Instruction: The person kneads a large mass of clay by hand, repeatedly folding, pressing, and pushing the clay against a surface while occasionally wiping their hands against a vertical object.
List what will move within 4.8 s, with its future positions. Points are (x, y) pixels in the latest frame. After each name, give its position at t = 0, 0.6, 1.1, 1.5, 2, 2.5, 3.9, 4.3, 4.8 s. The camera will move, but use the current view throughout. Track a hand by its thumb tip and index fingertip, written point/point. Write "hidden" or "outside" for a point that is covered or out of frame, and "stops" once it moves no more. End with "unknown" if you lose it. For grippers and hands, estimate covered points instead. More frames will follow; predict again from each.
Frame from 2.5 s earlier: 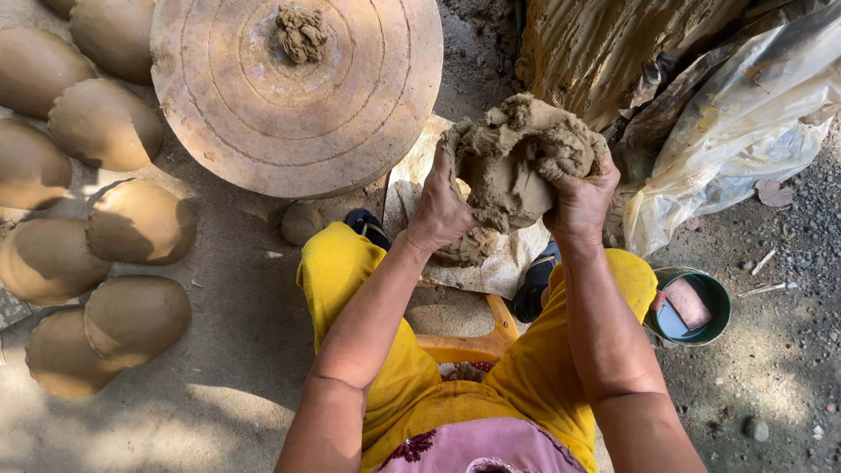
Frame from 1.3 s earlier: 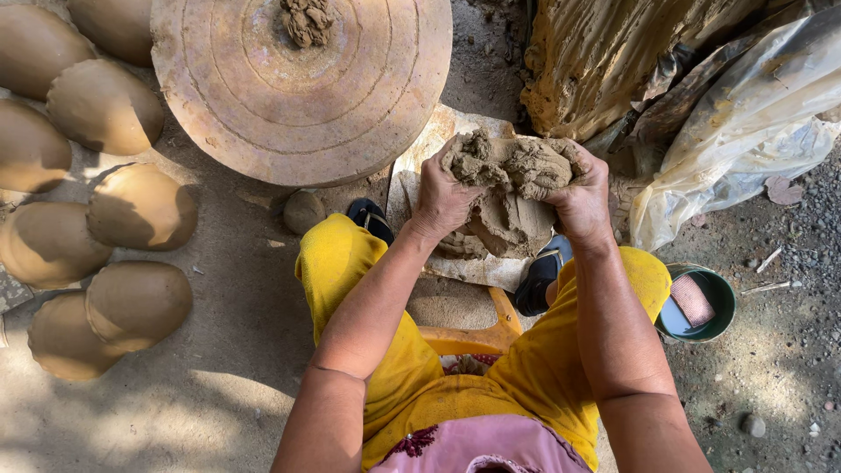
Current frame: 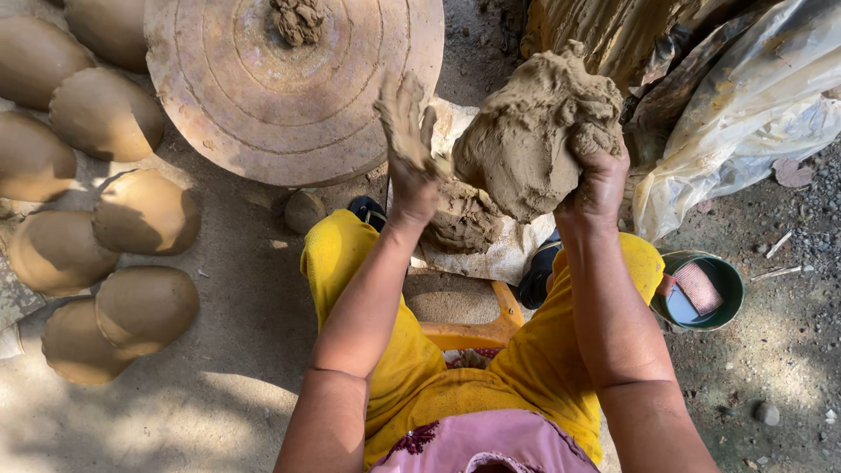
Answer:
large lump of brown clay: (536, 134) (525, 139) (511, 140) (455, 161) (449, 169) (451, 180) (525, 128) (510, 142) (524, 145)
left hand: (451, 165)/(394, 84) (492, 167)/(445, 130) (481, 174)/(458, 136) (447, 141)/(440, 147) (455, 159)/(436, 148) (462, 174)/(442, 160) (473, 185)/(430, 98) (497, 207)/(469, 142) (512, 186)/(470, 128)
right hand: (569, 144)/(581, 108) (559, 145)/(575, 115) (560, 152)/(552, 124) (508, 168)/(532, 135) (466, 200)/(455, 177) (461, 223)/(459, 214) (554, 156)/(570, 104) (516, 193)/(549, 116) (530, 161)/(551, 135)

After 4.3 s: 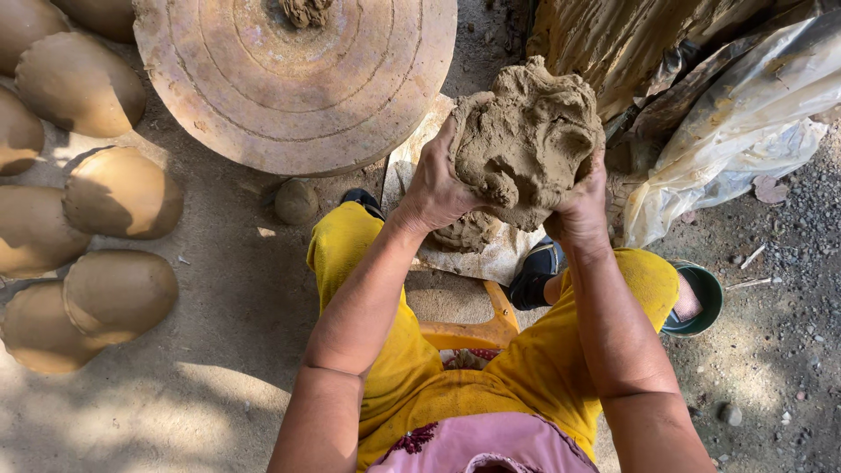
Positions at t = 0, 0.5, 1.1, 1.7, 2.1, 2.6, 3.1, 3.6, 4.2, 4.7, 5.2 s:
large lump of brown clay: (527, 142) (539, 145) (544, 162) (515, 163) (496, 145) (541, 140) (533, 161) (542, 146) (544, 148) (559, 132) (515, 123)
left hand: (510, 207)/(489, 139) (522, 187)/(484, 125) (511, 222)/(483, 88) (509, 165)/(494, 134) (467, 142)/(452, 127) (503, 184)/(462, 101) (511, 179)/(495, 144) (482, 172)/(461, 106) (512, 163)/(499, 141) (457, 143)/(462, 94) (443, 136)/(456, 128)
right hand: (531, 194)/(565, 117) (545, 161)/(568, 137) (556, 162)/(573, 133) (538, 181)/(551, 113) (518, 204)/(533, 119) (582, 145)/(598, 127) (564, 161)/(579, 138) (585, 155)/(588, 131) (583, 155)/(605, 133) (601, 147)/(613, 119) (576, 183)/(577, 134)

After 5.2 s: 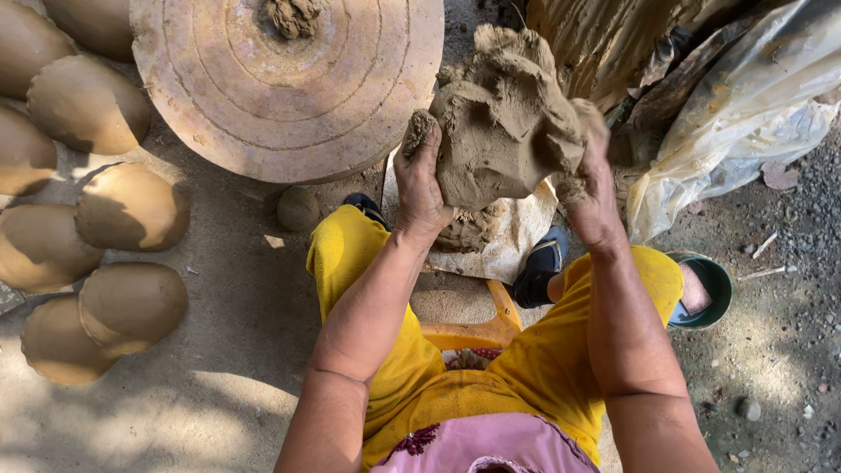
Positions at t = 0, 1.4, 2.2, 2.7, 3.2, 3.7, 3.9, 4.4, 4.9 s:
large lump of brown clay: (503, 121) (490, 151) (450, 130) (435, 132) (456, 130) (514, 103) (523, 109) (538, 87) (538, 103)
left hand: (433, 137)/(447, 128) (475, 168)/(444, 135) (433, 141)/(420, 116) (417, 142)/(405, 121) (404, 135)/(406, 120) (488, 134)/(431, 84) (473, 135)/(469, 98) (423, 148)/(422, 79) (486, 131)/(472, 101)
right hand: (566, 178)/(566, 129) (501, 189)/(504, 175) (521, 192)/(521, 191) (502, 271)/(491, 269) (520, 171)/(538, 70) (532, 159)/(545, 110) (535, 168)/(552, 112) (570, 144)/(565, 125) (552, 181)/(553, 150)

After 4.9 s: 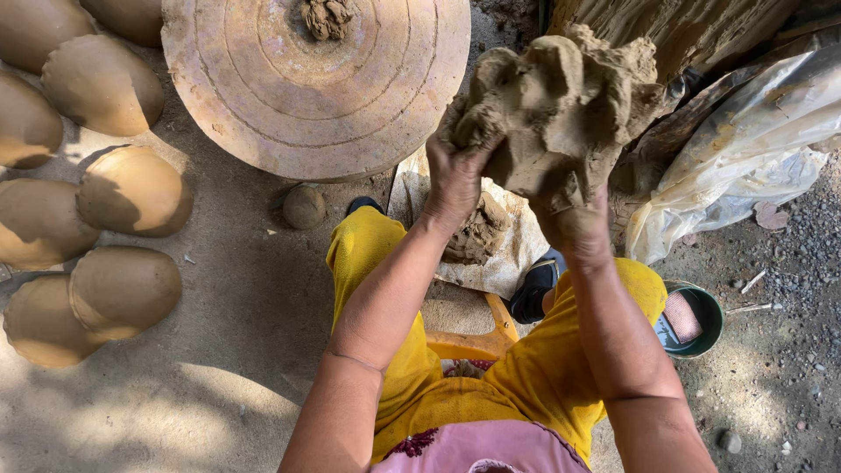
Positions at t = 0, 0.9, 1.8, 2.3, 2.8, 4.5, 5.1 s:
large lump of brown clay: (557, 116) (540, 146) (530, 163) (553, 157) (535, 160) (453, 173) (480, 183)
left hand: (505, 139)/(492, 110) (522, 175)/(462, 119) (432, 123)/(445, 82) (510, 159)/(506, 136) (476, 173)/(485, 155) (445, 145)/(445, 160) (449, 149)/(455, 168)
right hand: (567, 192)/(569, 162) (571, 156)/(604, 126) (566, 167)/(570, 122) (588, 168)/(592, 123) (582, 167)/(576, 123) (502, 281)/(495, 281) (534, 171)/(545, 111)

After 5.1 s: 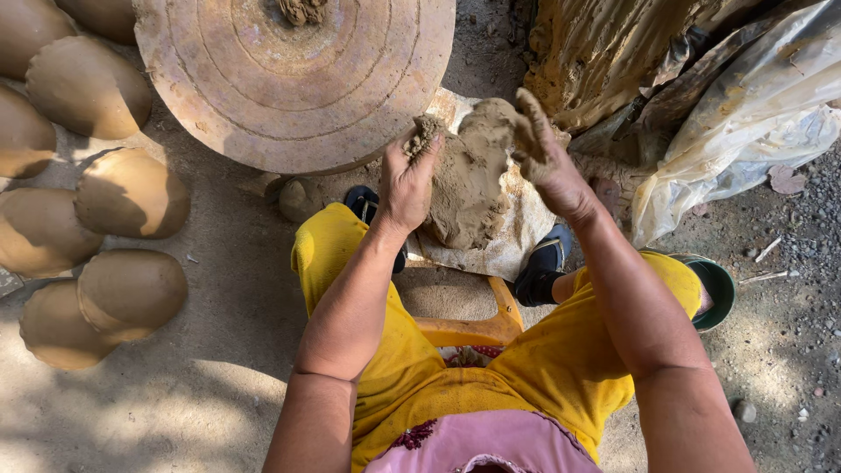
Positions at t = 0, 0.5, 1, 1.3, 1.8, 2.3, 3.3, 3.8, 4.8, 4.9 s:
large lump of brown clay: (468, 171) (516, 138) (521, 146) (527, 133) (533, 134) (533, 130) (528, 135) (516, 156) (535, 138) (530, 140)
left hand: (434, 137)/(442, 157) (500, 226)/(451, 86) (494, 154)/(480, 124) (468, 192)/(492, 112) (502, 153)/(473, 112) (531, 229)/(501, 118) (510, 163)/(476, 110) (486, 164)/(475, 127) (504, 162)/(446, 116) (488, 155)/(454, 126)
right hand: (522, 156)/(534, 91) (555, 126)/(532, 116) (559, 148)/(568, 104) (574, 123)/(547, 114) (582, 143)/(581, 113) (590, 125)/(565, 121) (533, 184)/(590, 148) (608, 130)/(608, 78) (573, 175)/(575, 123) (582, 170)/(580, 120)

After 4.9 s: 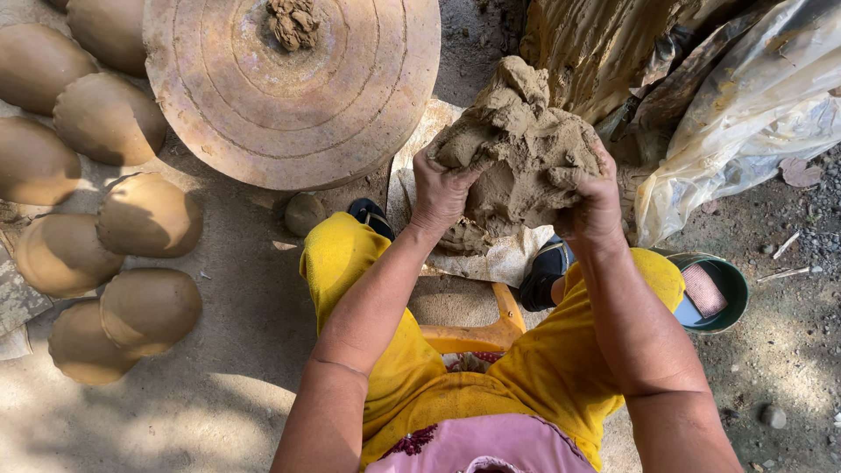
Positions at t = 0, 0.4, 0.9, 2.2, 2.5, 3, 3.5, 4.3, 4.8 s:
large lump of brown clay: (518, 147) (529, 134) (520, 126) (512, 183) (505, 189) (480, 187) (493, 188) (471, 182) (447, 177)
left hand: (478, 164)/(447, 138) (465, 155)/(468, 115) (507, 184)/(467, 127) (500, 200)/(475, 175) (489, 199)/(463, 195) (461, 185)/(444, 187) (490, 193)/(467, 179) (475, 165)/(459, 195) (452, 161)/(442, 187)
right hand: (567, 173)/(564, 126) (593, 155)/(573, 123) (580, 167)/(563, 139) (517, 155)/(540, 101) (535, 141)/(545, 86) (489, 175)/(483, 164) (537, 144)/(533, 138) (480, 203)/(474, 183) (519, 205)/(511, 204)

